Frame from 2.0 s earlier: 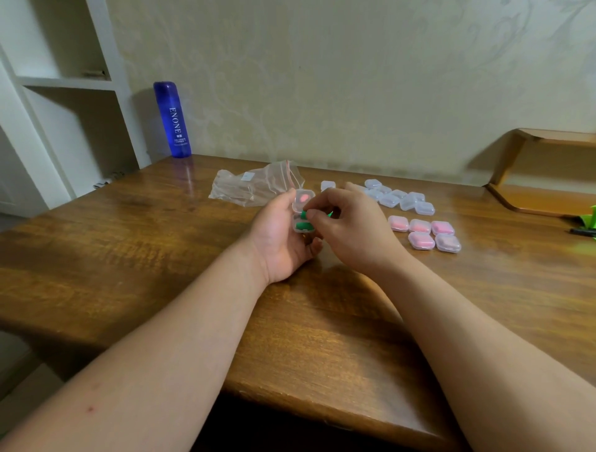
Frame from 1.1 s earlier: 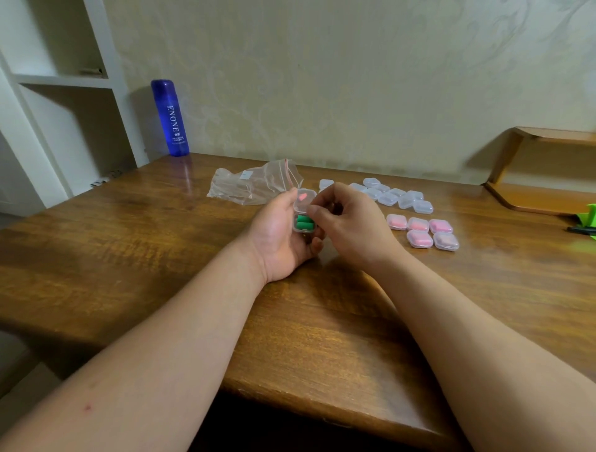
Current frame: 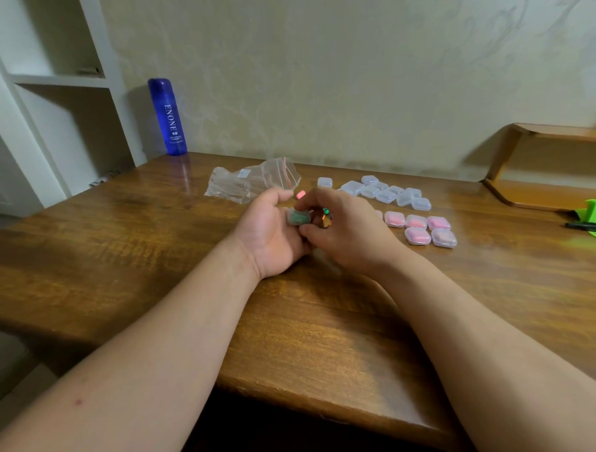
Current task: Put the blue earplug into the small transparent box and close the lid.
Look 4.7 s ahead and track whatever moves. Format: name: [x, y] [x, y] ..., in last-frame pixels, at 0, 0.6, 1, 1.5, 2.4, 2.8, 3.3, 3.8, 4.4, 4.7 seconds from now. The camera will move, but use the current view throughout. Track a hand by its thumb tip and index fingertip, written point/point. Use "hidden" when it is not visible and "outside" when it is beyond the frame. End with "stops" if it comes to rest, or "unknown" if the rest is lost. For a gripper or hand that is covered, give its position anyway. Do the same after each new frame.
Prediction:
small transparent box with green earplugs: [299, 217] [300, 218] [304, 221] [355, 213] [393, 237] stops
small transparent box: [354, 186] [354, 186] [354, 186] [354, 186] [354, 186] [354, 186] [354, 186] [345, 187] [332, 188] [323, 189]
left hand: [294, 197]/[324, 205] [300, 213]/[320, 209] [302, 212]/[327, 214] [307, 201]/[321, 204] [302, 196]/[318, 198] [285, 186]/[306, 192] [281, 181]/[302, 189] [285, 186]/[302, 189] [294, 183]/[302, 186] [328, 198]/[327, 178]
right hand: [307, 229]/[299, 210] [310, 224]/[306, 213] [302, 222]/[308, 213] [341, 217]/[343, 201] [384, 223]/[384, 211] [386, 207]/[371, 202] [358, 195]/[336, 182] [352, 198]/[339, 186] [333, 168]/[336, 157] [322, 178]/[330, 187]

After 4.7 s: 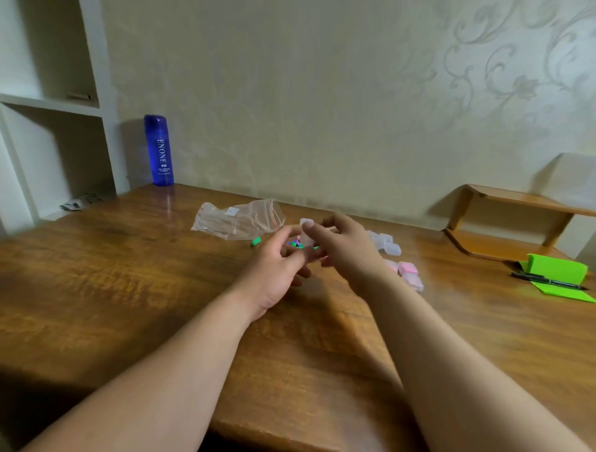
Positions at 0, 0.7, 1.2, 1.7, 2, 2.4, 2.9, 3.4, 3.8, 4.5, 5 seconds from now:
small transparent box: [308, 235] [311, 254] [310, 255] [309, 257] [307, 255] [305, 261] [254, 240] [253, 241] [252, 242] [276, 246] [269, 245]
pink earplug: hidden hidden hidden hidden hidden hidden [288, 260] [288, 260] [283, 258] [273, 254] [270, 258]
left hand: [311, 243]/[312, 225] [308, 250]/[321, 239] [311, 256]/[323, 242] [304, 255]/[320, 249] [291, 249]/[308, 243] [306, 279]/[319, 264] [248, 220]/[273, 232] [248, 225]/[269, 232] [246, 227]/[270, 234] [271, 230]/[299, 240] [268, 229]/[292, 237]
right hand: [307, 224]/[313, 232] [314, 244]/[315, 253] [314, 244]/[312, 255] [309, 246]/[314, 256] [324, 245]/[317, 247] [319, 241]/[312, 245] [361, 229]/[348, 230] [285, 258]/[291, 251] [283, 255]/[291, 258] [274, 254]/[280, 252] [303, 235]/[297, 234]

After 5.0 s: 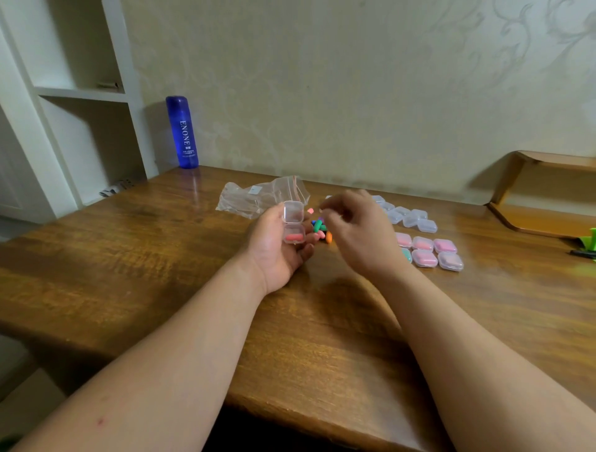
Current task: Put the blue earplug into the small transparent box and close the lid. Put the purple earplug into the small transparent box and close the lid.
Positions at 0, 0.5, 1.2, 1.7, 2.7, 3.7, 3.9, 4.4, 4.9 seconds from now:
small transparent box: [293, 223] [274, 216] [287, 221] [293, 224] [300, 230] [310, 230] [310, 227] [385, 230] [379, 250]
pink earplug: [294, 237] [277, 230] [287, 235] [292, 237] [297, 243] hidden hidden hidden hidden
pink earplug: [320, 235] [321, 230] [322, 223] [289, 227] [298, 236] hidden hidden hidden hidden
left hand: [291, 207]/[317, 214] [267, 204]/[291, 208] [285, 209]/[307, 215] [288, 207]/[319, 215] [287, 204]/[322, 220] [314, 229]/[325, 227] [312, 224]/[325, 224] [313, 223]/[315, 216] [315, 225]/[316, 215]
right hand: [329, 211]/[322, 211] [321, 232]/[327, 229] [325, 222]/[332, 224] [293, 228]/[297, 225] [328, 193]/[308, 206] [304, 247]/[315, 187] [307, 235]/[306, 198] [377, 229]/[373, 220] [371, 247]/[370, 231]

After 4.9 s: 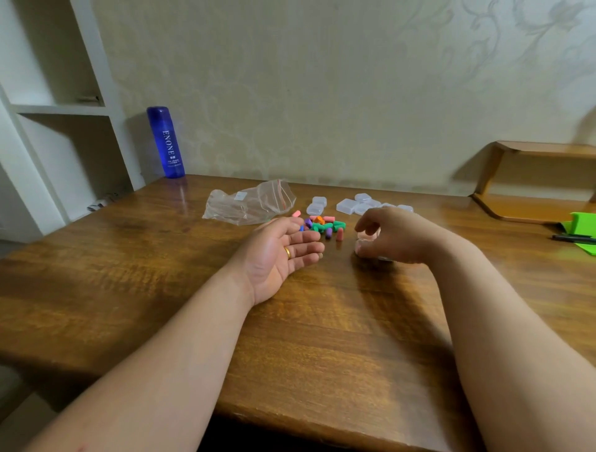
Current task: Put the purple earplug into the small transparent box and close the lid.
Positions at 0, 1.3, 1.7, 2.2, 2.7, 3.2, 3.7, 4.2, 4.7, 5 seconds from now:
small transparent box: [315, 210] hidden hidden [316, 193] [313, 223] [314, 230] [310, 221] [313, 226] [313, 234] [311, 235]
left hand: [300, 226]/[301, 216] [258, 205]/[270, 229] [258, 204]/[270, 228] [278, 200]/[288, 207] [319, 217]/[321, 204] [317, 227]/[322, 219] [306, 220]/[315, 223] [316, 228]/[317, 214] [320, 233]/[325, 219] [316, 234]/[325, 223]
right hand: [358, 245]/[356, 229] [313, 215]/[310, 206] [318, 214]/[315, 207] [315, 179]/[313, 185] [317, 211]/[314, 221] [315, 218]/[317, 225] [310, 229]/[315, 205] [321, 214]/[317, 221] [313, 222]/[319, 228] [311, 224]/[314, 231]

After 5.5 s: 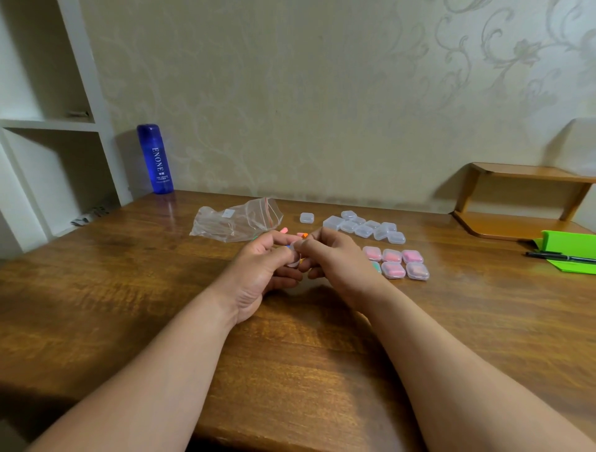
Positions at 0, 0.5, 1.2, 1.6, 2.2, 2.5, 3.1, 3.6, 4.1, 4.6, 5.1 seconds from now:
small transparent box: [294, 253] [287, 243] [251, 237] [241, 238] [223, 237] [235, 237] [258, 239] [240, 238] [245, 237] [252, 238] [269, 242]
orange earplug: [300, 255] [300, 255] [300, 255] [300, 255] [283, 254] [274, 254] [254, 253] [243, 253] [247, 252] [253, 254] [270, 256]
orange earplug: hidden hidden hidden hidden hidden hidden hidden [297, 256] [290, 249] [282, 242] [272, 233]
left hand: [298, 252]/[306, 243] [292, 246]/[289, 235] [243, 221]/[273, 230] [233, 226]/[260, 232] [212, 227]/[239, 229] [224, 225]/[251, 231] [245, 226]/[275, 233] [231, 224]/[260, 231] [233, 223]/[263, 230] [241, 223]/[270, 232] [262, 230]/[290, 233]
right hand: [296, 243]/[300, 249] [301, 233]/[295, 237] [319, 228]/[309, 229] [327, 235]/[320, 228] [261, 258]/[262, 255] [282, 252]/[279, 241] [255, 249]/[261, 247] [324, 223]/[319, 217] [301, 254]/[294, 250] [300, 248]/[303, 234] [280, 237]/[275, 230]

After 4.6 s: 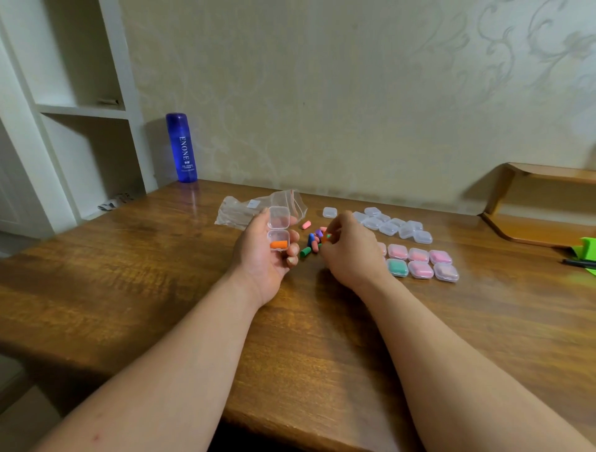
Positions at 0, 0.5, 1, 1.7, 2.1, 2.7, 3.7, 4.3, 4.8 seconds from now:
small transparent box: [278, 228] [296, 233] [298, 234] [287, 242] [301, 246] [310, 242] [451, 286] hidden hidden
orange earplug: [278, 244] [296, 247] [297, 248] hidden hidden hidden hidden hidden hidden
orange earplug: [309, 233] [301, 224] [297, 240] hidden hidden hidden hidden hidden hidden
left hand: [268, 212]/[297, 223] [290, 220]/[317, 225] [293, 222]/[318, 231] [279, 211]/[316, 225] [307, 234]/[321, 229] [306, 234]/[315, 231] [338, 252]/[347, 254] [333, 220]/[343, 224] [298, 213]/[308, 213]
right hand: [326, 241]/[329, 227] [308, 228]/[304, 220] [301, 236]/[299, 233] [287, 244]/[289, 235] [301, 250]/[306, 209] [308, 242]/[301, 225] [442, 285]/[444, 279] [404, 248]/[404, 237] [337, 208]/[325, 194]

